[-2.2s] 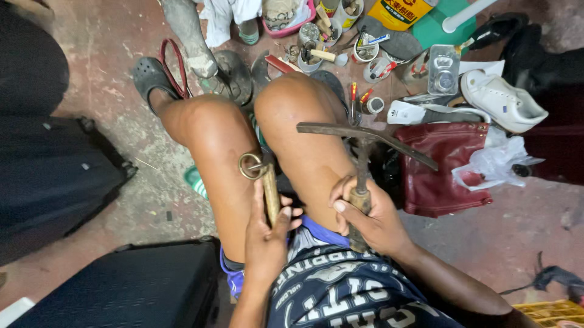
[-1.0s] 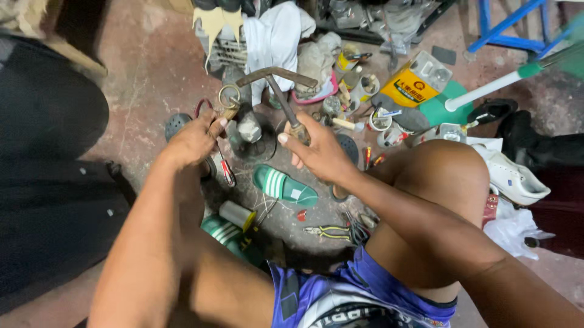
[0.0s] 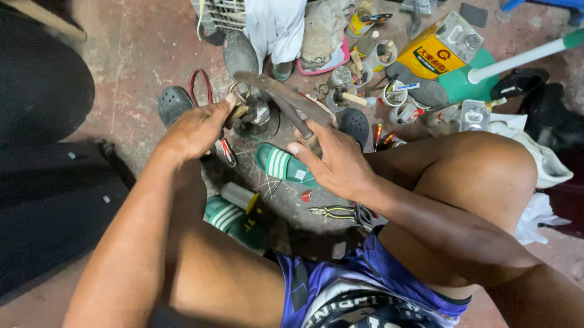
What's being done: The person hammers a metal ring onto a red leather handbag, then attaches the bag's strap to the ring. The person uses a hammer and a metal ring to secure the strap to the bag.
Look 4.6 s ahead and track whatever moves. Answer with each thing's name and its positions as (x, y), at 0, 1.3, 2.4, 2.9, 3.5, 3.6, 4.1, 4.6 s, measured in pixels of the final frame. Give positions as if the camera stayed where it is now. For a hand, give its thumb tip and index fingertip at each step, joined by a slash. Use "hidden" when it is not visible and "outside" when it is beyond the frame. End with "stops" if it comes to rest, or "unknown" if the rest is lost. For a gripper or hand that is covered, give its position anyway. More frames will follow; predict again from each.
long-headed metal cobbler hammer: (294, 118) (278, 127) (278, 146) (283, 147) (280, 148) (279, 143) (283, 150) (290, 147)
small wooden-handled hammer: (232, 117) (224, 121) stops
brass metal ring: (239, 92) (227, 108) hidden hidden hidden hidden hidden hidden
left hand: (230, 99)/(228, 109) (220, 104)/(220, 135) stops
right hand: (293, 150)/(303, 129) (286, 161)/(300, 145) (287, 170)/(299, 148) (291, 175)/(302, 147) (286, 175)/(297, 153) (288, 174)/(299, 154) (287, 170)/(301, 153) (290, 174)/(297, 147)

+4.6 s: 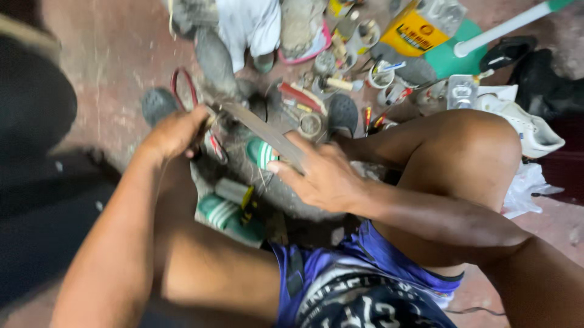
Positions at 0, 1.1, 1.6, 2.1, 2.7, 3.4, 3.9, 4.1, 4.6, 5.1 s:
long-headed metal cobbler hammer: (272, 139) (312, 99) (277, 121) (293, 137) (296, 131) (317, 83) (307, 97) (286, 112) (287, 115) (287, 125)
small wooden-handled hammer: (208, 122) (229, 106) (223, 114) (218, 111) (223, 111) (234, 99) (235, 92) (228, 101) (221, 103) (222, 104)
brass metal ring: hidden (240, 92) (231, 95) (226, 96) (231, 93) (238, 83) (240, 76) (232, 84) (229, 86) (226, 92)
left hand: (208, 106)/(204, 135) (226, 94)/(212, 119) (220, 95)/(213, 119) (216, 91)/(205, 123) (217, 98)/(209, 121) (225, 86)/(216, 109) (226, 70)/(218, 99) (219, 87)/(217, 102) (215, 84)/(212, 114) (214, 88)/(211, 118)
right hand: (274, 166)/(279, 139) (306, 136)/(309, 125) (280, 153)/(290, 138) (279, 156)/(283, 142) (280, 152)/(287, 138) (305, 118)/(310, 113) (299, 131)/(303, 126) (288, 144)/(293, 135) (283, 152)/(290, 137) (281, 159)/(287, 146)

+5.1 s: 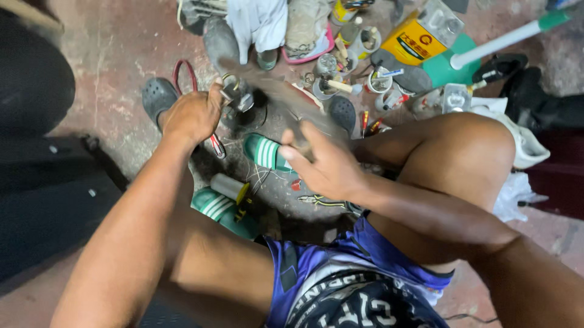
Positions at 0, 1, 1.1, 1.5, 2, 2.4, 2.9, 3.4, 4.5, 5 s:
long-headed metal cobbler hammer: (290, 118) (282, 120) (277, 113) (290, 117) (309, 82) (311, 74) (312, 76) (309, 73) (275, 112) (281, 113)
small wooden-handled hammer: (224, 97) (224, 101) (224, 100) (224, 101) (225, 100) (226, 150) (225, 151) (233, 142) (193, 121) (193, 123)
brass metal ring: (229, 85) (230, 86) (230, 84) (230, 87) (233, 83) (286, 119) (287, 111) (278, 105) (221, 74) (225, 76)
left hand: (218, 80)/(212, 110) (217, 81)/(210, 111) (219, 82)/(213, 109) (216, 84)/(209, 111) (228, 100)/(211, 90) (277, 138)/(262, 112) (279, 131)/(262, 115) (272, 126)/(257, 103) (216, 82)/(215, 88) (217, 83)/(213, 82)
right hand: (282, 151)/(289, 139) (283, 146)/(286, 136) (285, 145)/(292, 132) (285, 145)/(293, 134) (293, 117)/(300, 109) (289, 111)/(295, 96) (292, 111)/(301, 95) (282, 100)/(294, 87) (276, 137)/(282, 120) (278, 140)/(287, 128)

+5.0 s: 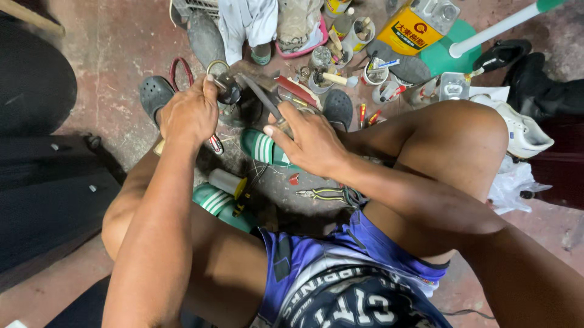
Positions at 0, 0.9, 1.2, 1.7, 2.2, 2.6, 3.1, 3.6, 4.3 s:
long-headed metal cobbler hammer: (270, 106) (262, 101) (262, 100) (276, 98) (262, 101) (263, 99) (280, 102) (269, 111) (293, 113)
right hand: (268, 132)/(277, 120) (269, 133)/(274, 124) (270, 132)/(284, 130) (269, 126)/(279, 116) (269, 130)/(277, 121) (268, 121)/(281, 112) (277, 137)/(286, 124) stops

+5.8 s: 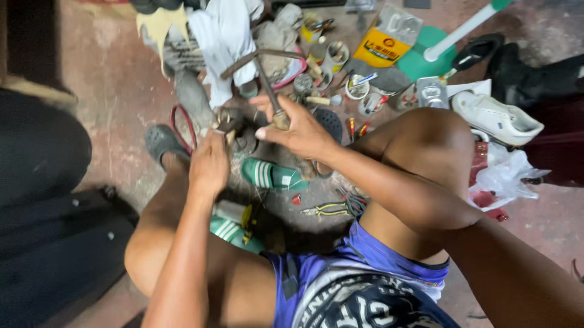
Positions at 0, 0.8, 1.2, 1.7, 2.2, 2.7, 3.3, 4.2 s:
long-headed metal cobbler hammer: (273, 98) (280, 109) (282, 113) (309, 106) (307, 185) (319, 214) (306, 165) (311, 159)
small wooden-handled hammer: (225, 141) (256, 181) (269, 186) (295, 165) (304, 194) (306, 210) (299, 166) (306, 169)
brass metal ring: (224, 118) (263, 128) (264, 141) (252, 152) (241, 156) (216, 154) (210, 159) (204, 129)
left hand: (216, 128)/(223, 128) (246, 136)/(260, 120) (250, 149)/(257, 131) (251, 146)/(252, 146) (236, 146)/(235, 143) (226, 149)/(219, 144) (220, 150)/(211, 160) (205, 127)/(204, 124)
right hand: (259, 136)/(256, 107) (267, 138)/(272, 124) (275, 150)/(279, 130) (297, 138)/(302, 119) (301, 200)/(290, 185) (310, 223)/(293, 214) (278, 163)/(273, 149) (289, 146)/(294, 138)

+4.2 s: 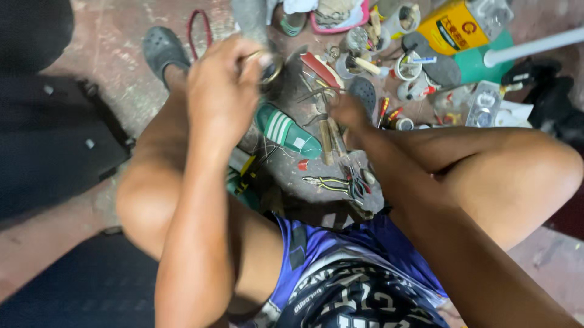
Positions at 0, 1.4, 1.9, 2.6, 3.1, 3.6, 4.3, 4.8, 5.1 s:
brass metal ring: (255, 58) hidden hidden (282, 24) (259, 33) (174, 198) (297, 233) (378, 194) (374, 175)
red leather handbag: hidden (446, 189) (448, 190) (466, 196) (547, 183) outside (351, 304) (309, 304) (317, 296)
right hand: (316, 108)/(324, 101) (469, 221)/(459, 219) (473, 216)/(479, 214) (493, 218)/(513, 218) outside outside (462, 229)/(451, 205) (358, 228)/(344, 182) (393, 226)/(361, 188)

